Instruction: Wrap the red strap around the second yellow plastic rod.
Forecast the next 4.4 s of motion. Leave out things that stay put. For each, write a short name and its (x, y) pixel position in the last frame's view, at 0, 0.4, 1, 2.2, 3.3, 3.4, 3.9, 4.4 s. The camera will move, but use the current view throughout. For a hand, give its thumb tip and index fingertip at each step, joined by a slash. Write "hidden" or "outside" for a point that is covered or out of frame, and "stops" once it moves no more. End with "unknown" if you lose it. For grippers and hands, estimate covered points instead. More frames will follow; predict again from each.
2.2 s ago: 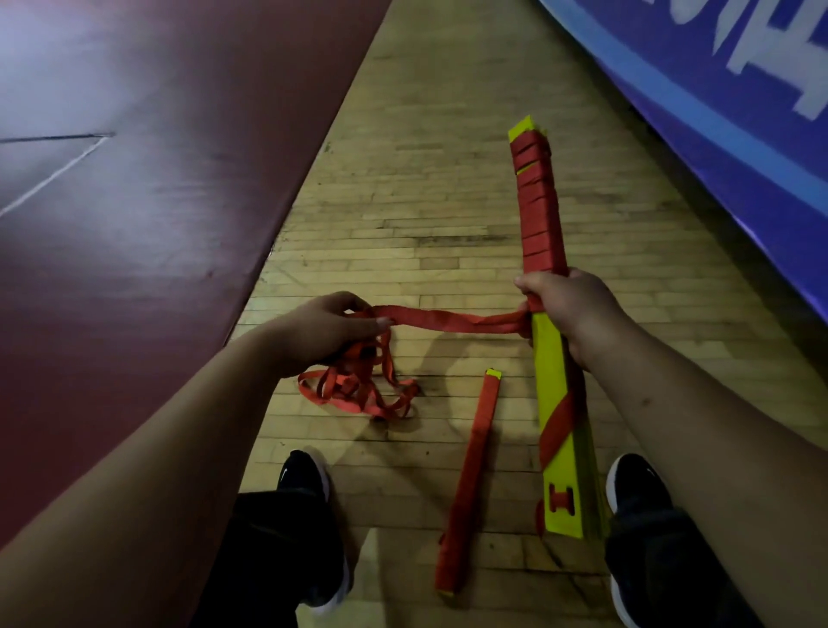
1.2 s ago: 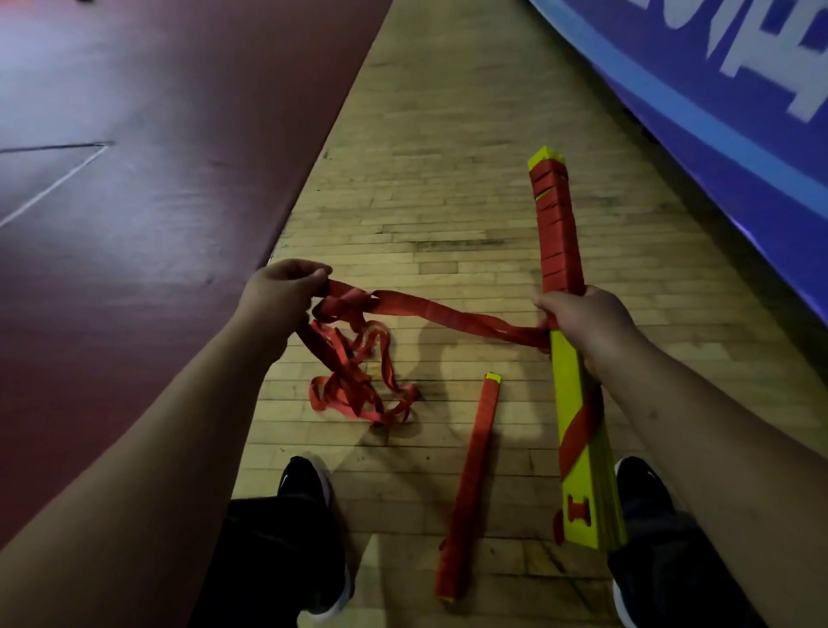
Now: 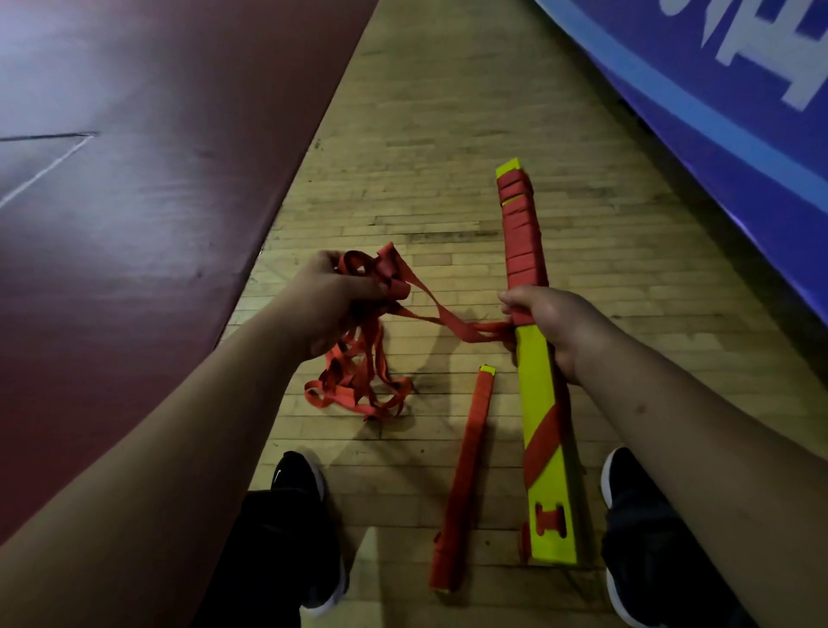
yellow plastic slat bundle: (533, 347) (536, 345) (567, 327) (534, 329) (535, 319) (536, 320) (533, 308) (505, 294)
long red strap: (366, 317) (357, 329) (346, 337) (437, 404) (429, 411) (433, 408) (416, 406) (408, 407)
left hand: (386, 294)/(374, 273) (360, 283)/(359, 302) (342, 306)/(338, 318) (482, 362)/(473, 359) (460, 349)/(480, 331) (482, 331)/(494, 323) (484, 325)/(487, 353) (473, 327)/(473, 349)
right hand: (494, 296)/(496, 311) (502, 291)/(504, 302) (542, 279)/(541, 289) (490, 282)/(496, 290) (493, 274)/(499, 282) (492, 273)/(498, 281) (495, 270)/(501, 274) (489, 246)/(482, 270)

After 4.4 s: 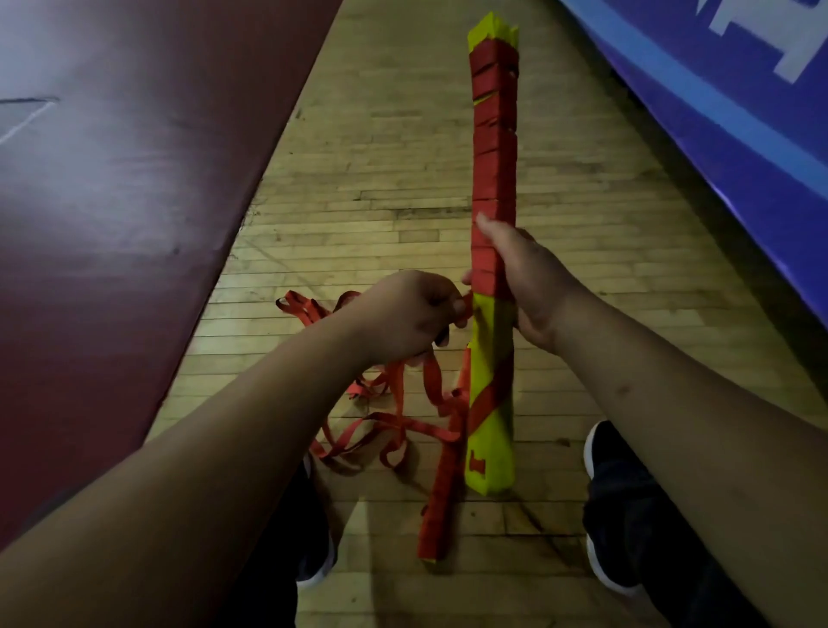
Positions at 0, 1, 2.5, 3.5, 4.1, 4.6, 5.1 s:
yellow plastic slat bundle: (492, 265) (505, 313) (494, 311) (484, 275) (491, 282) (495, 301) (503, 295)
long red strap: (392, 382) (391, 395) (381, 388) (373, 424) (379, 386) stops
left hand: (458, 300)/(458, 323) (493, 340)/(453, 349) (483, 301)/(436, 330) (490, 362)/(428, 363) (484, 336)/(445, 347) (490, 345)/(477, 363) (478, 342)/(466, 364)
right hand: (476, 214)/(468, 241) (509, 197)/(467, 195) (554, 160)/(493, 159) (472, 188)/(470, 207) (525, 157)/(468, 172) (495, 191)/(475, 181) (484, 198)/(481, 212)

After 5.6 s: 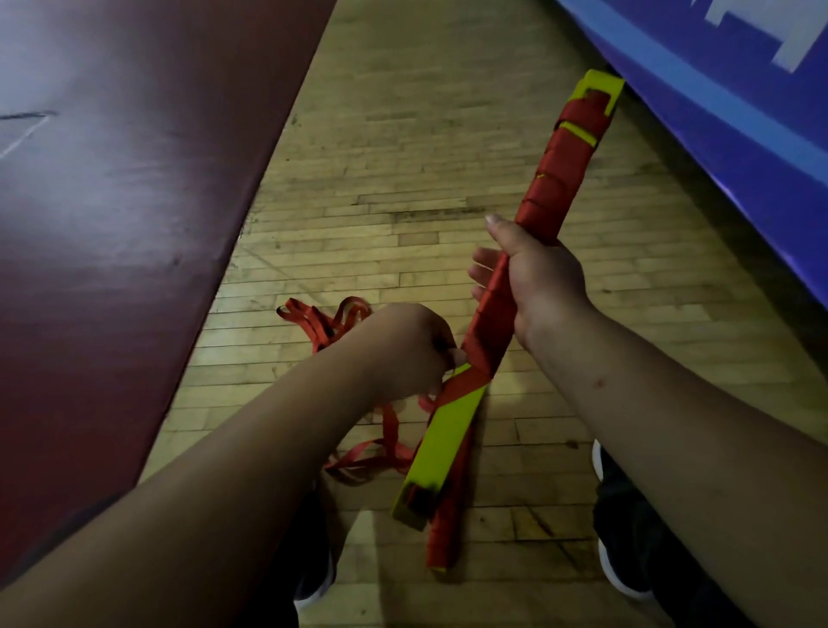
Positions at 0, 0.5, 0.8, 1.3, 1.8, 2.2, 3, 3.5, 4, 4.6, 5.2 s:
yellow plastic slat bundle: (501, 306) (503, 296) (505, 290) (498, 285) (493, 291) (483, 288) (486, 296) (487, 292) (477, 313) (487, 296) (481, 290)
long red strap: (384, 421) (376, 408) (329, 360) (372, 404) (371, 408) (353, 409) (365, 410) (355, 409) (338, 407) (333, 407) (358, 432)
left hand: (460, 352)/(452, 361) (466, 344)/(442, 357) (485, 365)/(452, 351) (474, 352)/(462, 364) (457, 356)/(467, 375) (439, 353)/(435, 375) (462, 356)/(454, 378) (465, 362)/(436, 390) (456, 361)/(386, 407) (412, 360)/(403, 377) (455, 363)/(420, 359)
right hand: (483, 219)/(490, 233) (492, 208)/(495, 227) (498, 204)/(500, 225) (544, 164)/(463, 189) (513, 176)/(470, 191) (478, 192)/(457, 208) (520, 167)/(430, 176) (483, 195)/(441, 193) (456, 216)/(444, 223) (470, 214)/(462, 222) (474, 206)/(471, 232)

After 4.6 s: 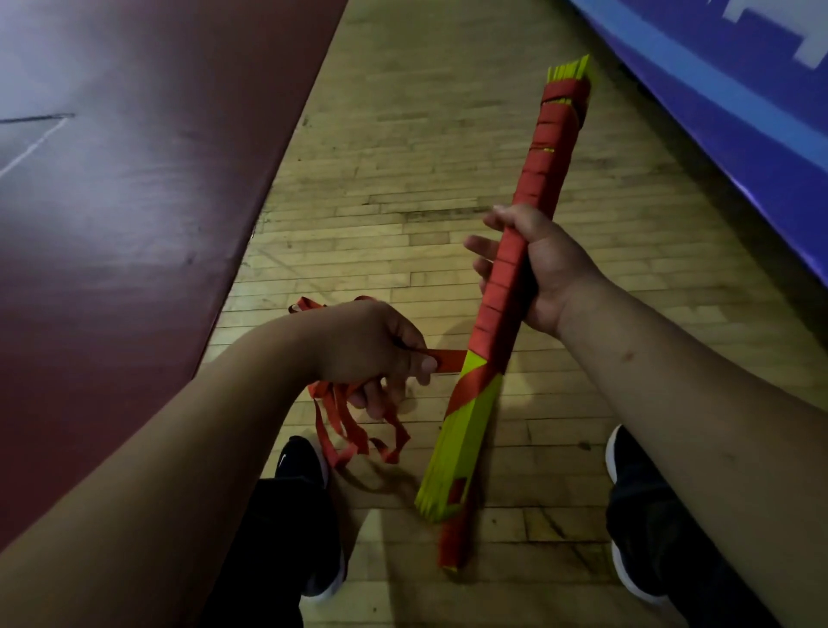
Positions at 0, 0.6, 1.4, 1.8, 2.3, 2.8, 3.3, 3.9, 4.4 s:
yellow plastic slat bundle: (505, 295) (499, 288) (526, 272) (509, 276) (505, 298) (505, 309) (521, 303) (514, 266) (514, 264)
long red strap: (352, 404) (376, 430) (374, 392) (374, 398) (338, 337) (336, 347) (383, 407) (375, 404) (337, 349)
left hand: (430, 358)/(421, 375) (473, 362)/(437, 358) (478, 335)/(479, 332) (470, 334)/(469, 339) (495, 374)/(448, 370) (508, 380)/(457, 377) (501, 357)/(476, 377) (475, 361)/(469, 370) (507, 386)/(447, 380)
right hand: (489, 212)/(480, 221) (493, 205)/(488, 231) (565, 166)/(494, 177) (497, 202)/(487, 207) (501, 198)/(488, 226) (510, 199)/(494, 233) (544, 176)/(484, 167) (498, 197)/(480, 196) (503, 204)/(495, 215)

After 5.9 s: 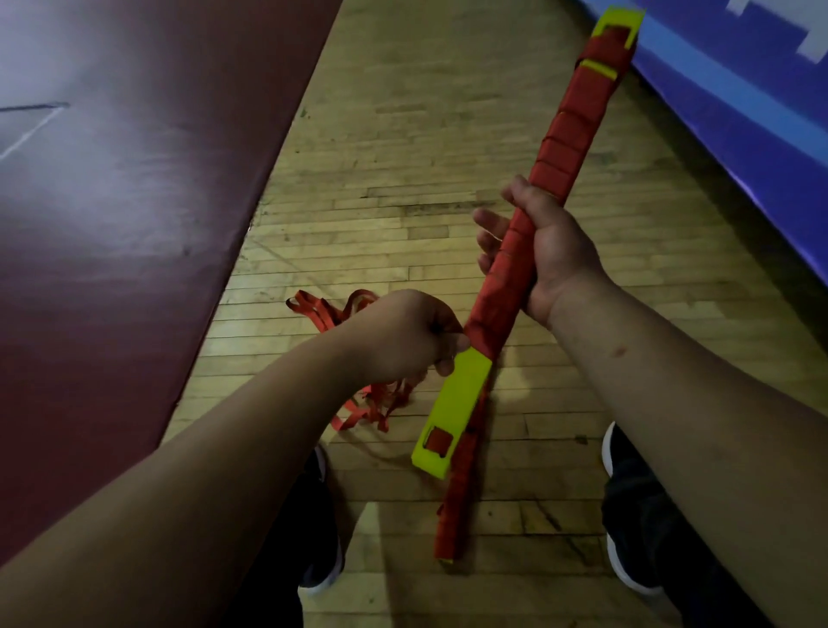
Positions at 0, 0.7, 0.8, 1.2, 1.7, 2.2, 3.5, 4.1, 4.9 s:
yellow plastic slat bundle: (520, 253) (507, 297) (506, 293) (524, 277) (510, 259) (503, 266) (523, 247) (507, 250) (515, 257)
long red strap: (370, 392) (339, 330) (338, 323) (387, 392) (372, 390) (368, 395) (382, 390) stops
left hand: (463, 334)/(459, 349) (510, 372)/(456, 372) (505, 362)/(452, 364) (507, 318)/(468, 356) (484, 340)/(459, 366) (464, 342)/(452, 360) (476, 335)/(465, 361) (475, 348)/(464, 364) (492, 339)/(463, 358)
right hand: (506, 185)/(497, 192) (501, 213)/(496, 229) (507, 209)/(499, 222) (567, 150)/(496, 148) (511, 173)/(478, 189) (483, 193)/(473, 214) (533, 168)/(487, 171) (484, 195)/(473, 203) (526, 173)/(494, 201)

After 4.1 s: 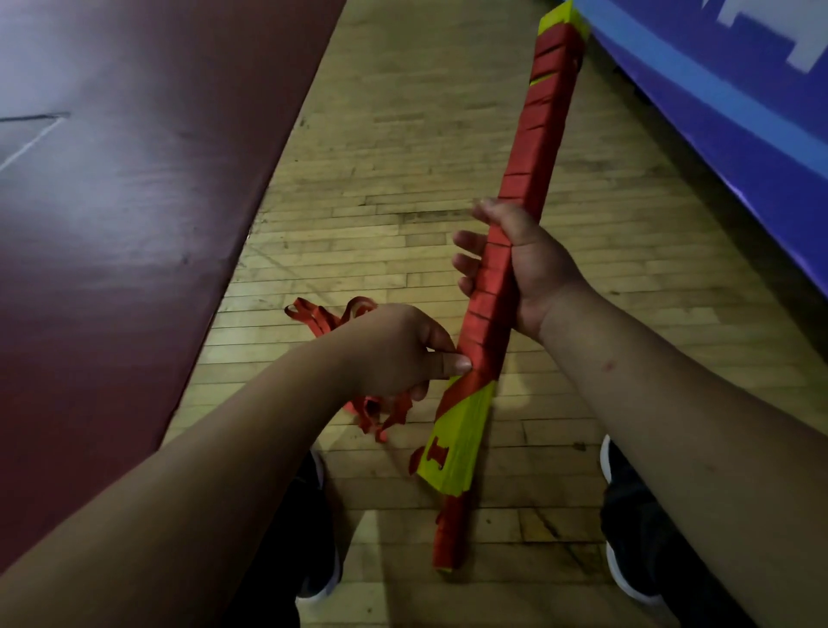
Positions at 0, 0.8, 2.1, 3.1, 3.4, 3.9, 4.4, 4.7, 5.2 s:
yellow plastic slat bundle: (501, 259) (508, 266) (505, 258) (513, 275) (512, 270) (540, 235) (540, 243) (526, 240) (520, 237)
long red strap: (373, 404) (375, 402) (359, 397) (332, 331) (330, 325) (330, 321) (386, 399) (382, 399) (374, 396)
left hand: (469, 357)/(459, 372) (485, 347)/(457, 366) (458, 353)/(448, 384) (490, 372)/(444, 371) (487, 357)/(456, 361) (492, 312)/(509, 354) (504, 339)/(478, 372) (493, 347)/(485, 380) (469, 347)/(459, 371)
right hand: (477, 205)/(467, 213) (518, 184)/(487, 211) (484, 203)/(463, 207) (503, 221)/(498, 229) (513, 199)/(501, 218) (590, 141)/(525, 136) (555, 158)/(519, 169) (524, 169)/(493, 183) (492, 189)/(479, 207)

